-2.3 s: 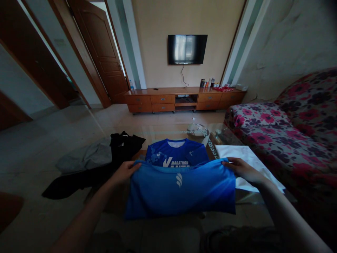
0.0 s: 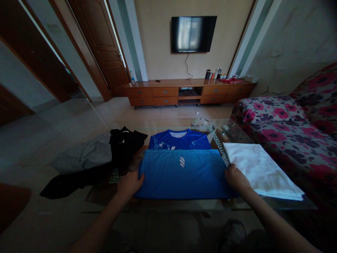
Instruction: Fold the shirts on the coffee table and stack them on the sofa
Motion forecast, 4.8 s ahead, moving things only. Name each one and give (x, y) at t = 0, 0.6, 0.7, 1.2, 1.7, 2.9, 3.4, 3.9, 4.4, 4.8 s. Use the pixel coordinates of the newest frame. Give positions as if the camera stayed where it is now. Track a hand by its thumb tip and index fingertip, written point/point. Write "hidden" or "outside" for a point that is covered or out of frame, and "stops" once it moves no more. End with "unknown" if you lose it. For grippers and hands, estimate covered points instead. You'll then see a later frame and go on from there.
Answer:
left hand: (143, 174)/(138, 179) (143, 171)/(141, 175) (142, 171)/(141, 175) (138, 169)/(137, 172) (141, 172)/(146, 159) (132, 199)/(135, 184) (128, 198)/(133, 185) (160, 181)/(160, 168) (159, 176)/(159, 163) (158, 181)/(159, 166)
right hand: (227, 170)/(228, 169) (224, 166)/(227, 170) (225, 166)/(228, 169) (224, 166)/(227, 166) (225, 167)/(219, 161) (236, 194)/(221, 167) (238, 193)/(224, 169) (205, 173)/(205, 161) (202, 169)/(205, 157) (201, 180)/(203, 165)

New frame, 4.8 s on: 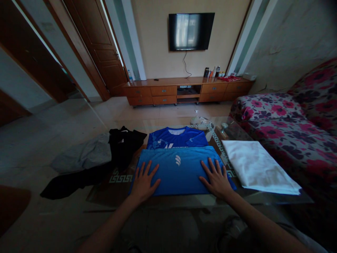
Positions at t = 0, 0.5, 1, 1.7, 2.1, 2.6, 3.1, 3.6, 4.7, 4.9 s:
left hand: (158, 179)/(158, 165) (182, 189)/(181, 169) (169, 188)/(165, 168) (152, 173)/(145, 162) (154, 161)/(147, 151) (157, 154)/(153, 146) (161, 152)/(156, 144) (154, 148)/(148, 142) (153, 135)/(152, 130) (153, 135)/(153, 134)
right hand: (201, 177)/(203, 163) (177, 179)/(178, 165) (191, 181)/(194, 164) (207, 171)/(211, 158) (202, 157)/(205, 147) (200, 151)/(204, 143) (193, 151)/(197, 143) (202, 146)/(207, 140) (199, 132)/(200, 129) (199, 131)/(199, 130)

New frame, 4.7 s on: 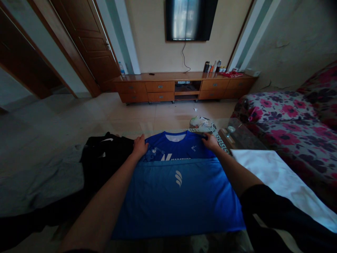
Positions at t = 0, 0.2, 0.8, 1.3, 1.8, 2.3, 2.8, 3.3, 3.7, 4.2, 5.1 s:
blue marathon T-shirt: (179, 183) (178, 184) (180, 183) (180, 184) (183, 200) (184, 201) (182, 195) stops
left hand: (147, 143)/(145, 136) (146, 143)/(147, 142) (147, 145)/(144, 138) (147, 142)/(147, 141) (130, 213)/(137, 204) (153, 228)/(163, 215) (151, 182)/(151, 168) (153, 181)/(152, 165) (156, 183)/(154, 166) (165, 193)/(163, 172) (173, 179)/(169, 163)
right hand: (203, 139)/(203, 135) (203, 138)/(202, 136) (206, 140)/(207, 134) (206, 136)/(204, 135) (238, 205)/(230, 197) (214, 227)/(203, 217) (211, 178)/(210, 165) (208, 176)/(209, 161) (205, 179)/(206, 163) (198, 184)/(198, 167) (182, 179)/(185, 161)

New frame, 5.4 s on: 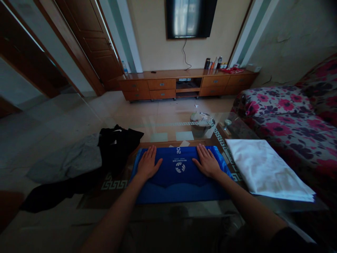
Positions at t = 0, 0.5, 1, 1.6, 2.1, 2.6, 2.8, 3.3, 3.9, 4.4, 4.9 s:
blue marathon T-shirt: (180, 173) (180, 173) (180, 173) (181, 173) (181, 174) (181, 174) (181, 175) (180, 173) (198, 174) (196, 175) (202, 173)
left hand: (161, 159)/(156, 147) (157, 159)/(150, 147) (153, 162)/(150, 150) (168, 182)/(170, 167) (153, 176)/(148, 161) (147, 175)/(142, 162) (141, 170)/(133, 163) (141, 169)/(139, 170) (182, 173)/(181, 159) (172, 168)/(171, 168) (168, 171)/(168, 170)
right hand: (194, 159)/(197, 146) (201, 156)/(207, 145) (203, 158)/(207, 146) (192, 177)/(191, 160) (202, 169)/(205, 156) (208, 169)/(214, 155) (209, 168)/(214, 154) (202, 159)/(203, 151) (180, 156)/(174, 159) (186, 162)/(185, 158) (207, 156)/(202, 148)

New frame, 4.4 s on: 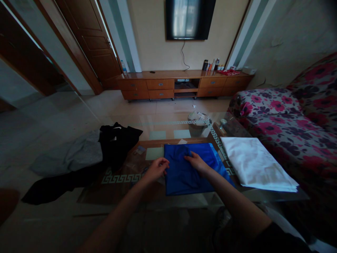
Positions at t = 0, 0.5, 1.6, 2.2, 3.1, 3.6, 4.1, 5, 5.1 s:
blue marathon T-shirt: (192, 169) (198, 168) (202, 167) (202, 166) (204, 167) (204, 167) (202, 168) (196, 183) (197, 182)
left hand: (170, 163)/(169, 163) (166, 165)/(166, 165) (191, 192)/(197, 174) (192, 193)/(198, 176) (192, 194)/(198, 175) (193, 194)/(198, 175) (189, 194)/(198, 177) (171, 161)/(170, 157) (171, 161)/(171, 158)
right hand: (183, 157)/(182, 154) (203, 152)/(198, 145) unknown

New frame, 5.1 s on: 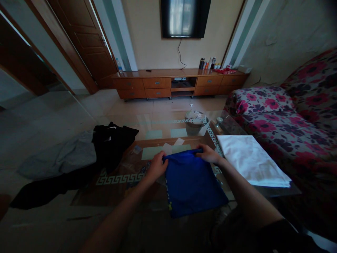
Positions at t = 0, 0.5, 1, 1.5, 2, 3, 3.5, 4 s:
blue marathon T-shirt: (193, 181) (193, 178) (186, 144) (177, 156) (177, 166) (178, 166) (178, 169) (179, 170)
left hand: (167, 161)/(167, 158) (171, 156)/(165, 153) (163, 139)/(162, 135) (155, 174)/(160, 175) (170, 177)/(173, 170) (179, 198)/(185, 179) (181, 196)/(186, 181) (166, 177)/(170, 174)
right hand: (196, 156)/(195, 153) (201, 150)/(200, 148) (205, 132)/(205, 128) (195, 170)/(193, 167) (183, 164)/(181, 158) (194, 158)/(197, 159) (190, 160)/(190, 164) (191, 158)/(188, 148)

